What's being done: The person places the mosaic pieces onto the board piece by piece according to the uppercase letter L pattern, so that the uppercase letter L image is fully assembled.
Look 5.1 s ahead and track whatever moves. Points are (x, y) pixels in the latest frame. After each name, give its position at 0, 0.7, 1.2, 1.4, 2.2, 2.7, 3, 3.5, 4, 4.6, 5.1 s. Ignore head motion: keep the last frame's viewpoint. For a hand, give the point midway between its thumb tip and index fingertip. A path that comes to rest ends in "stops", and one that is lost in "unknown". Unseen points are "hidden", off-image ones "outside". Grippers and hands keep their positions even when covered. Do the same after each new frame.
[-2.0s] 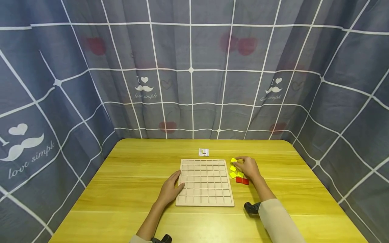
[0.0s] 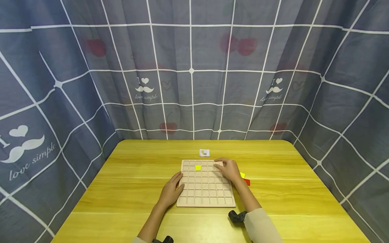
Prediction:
yellow square tile: (234, 169) (234, 169) (235, 167) (231, 165) (199, 173) stops
yellow square tile: (234, 175) (234, 175) (234, 175) (234, 175) (234, 175) (234, 175) (234, 175) (234, 175) (234, 175) (235, 170) (224, 171)
right hand: (213, 164) (235, 170) (235, 169) (231, 167) (198, 174) (197, 175) (202, 173) (230, 171) (232, 176) (235, 172) (225, 173)

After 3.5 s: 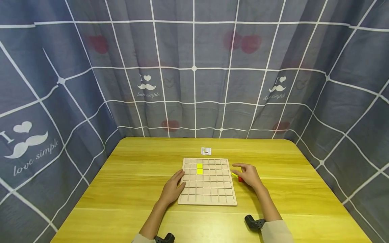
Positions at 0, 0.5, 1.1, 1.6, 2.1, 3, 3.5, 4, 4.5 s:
yellow square tile: (235, 175) (235, 173) (236, 168) (226, 169) (202, 176) (199, 177) stops
right hand: (231, 170) (234, 174) (237, 171) (226, 172) (202, 178) (205, 176) (201, 180) (228, 171) (245, 173)

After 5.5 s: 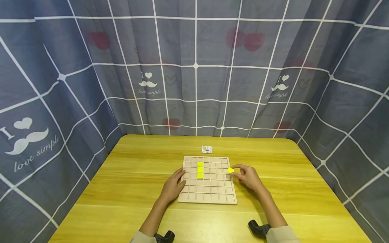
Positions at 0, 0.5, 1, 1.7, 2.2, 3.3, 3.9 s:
yellow square tile: (231, 170) (204, 181) (200, 181) stops
red square tile: (242, 178) (242, 178) (242, 178) (242, 178) (242, 178) (208, 182) (207, 182)
right hand: (231, 173) (203, 184) (199, 183) (225, 177) (242, 180) (206, 185) (214, 182)

